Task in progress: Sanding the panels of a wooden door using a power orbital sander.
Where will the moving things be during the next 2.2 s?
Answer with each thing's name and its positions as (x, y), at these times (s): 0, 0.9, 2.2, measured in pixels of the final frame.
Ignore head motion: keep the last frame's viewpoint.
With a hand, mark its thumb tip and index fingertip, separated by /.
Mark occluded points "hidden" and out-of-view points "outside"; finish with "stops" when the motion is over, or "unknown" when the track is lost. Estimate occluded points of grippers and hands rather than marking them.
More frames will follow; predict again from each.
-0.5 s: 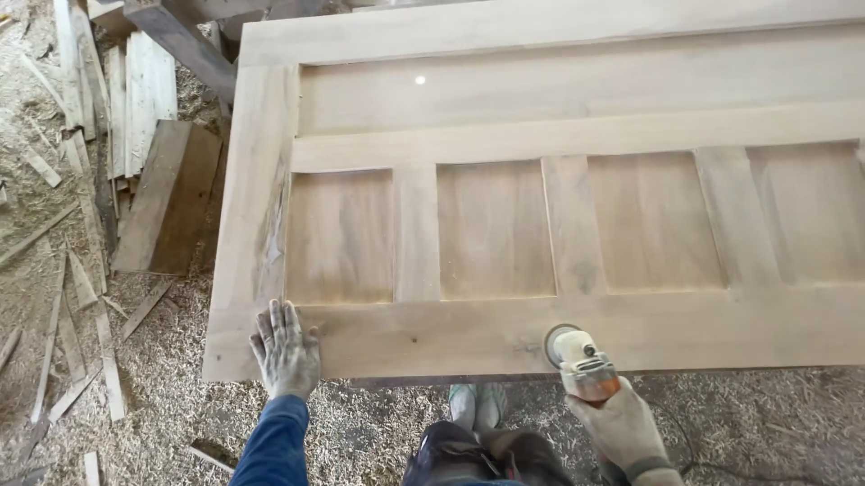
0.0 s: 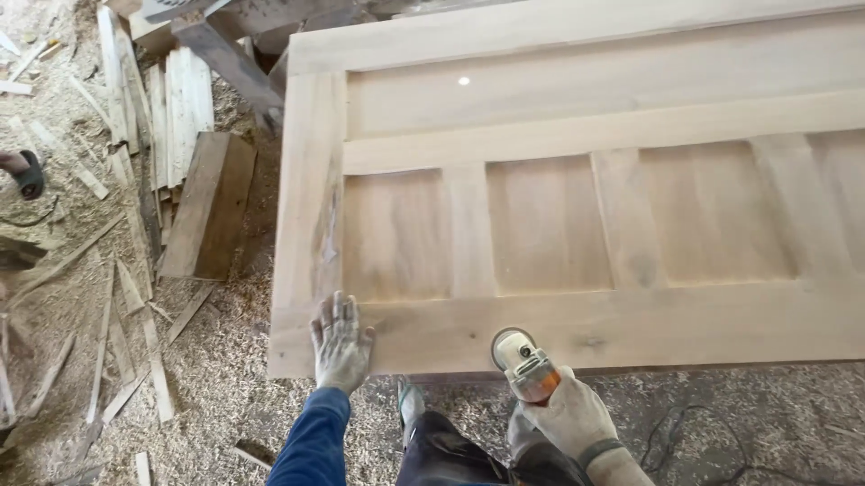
orange and white power sander: (526, 367) (279, 361) (575, 393)
left hand: (369, 329)/(346, 298) (285, 274)/(300, 258) (322, 289)/(307, 253)
right hand: (524, 406)/(551, 387) (275, 397)/(308, 374) (542, 403)/(571, 419)

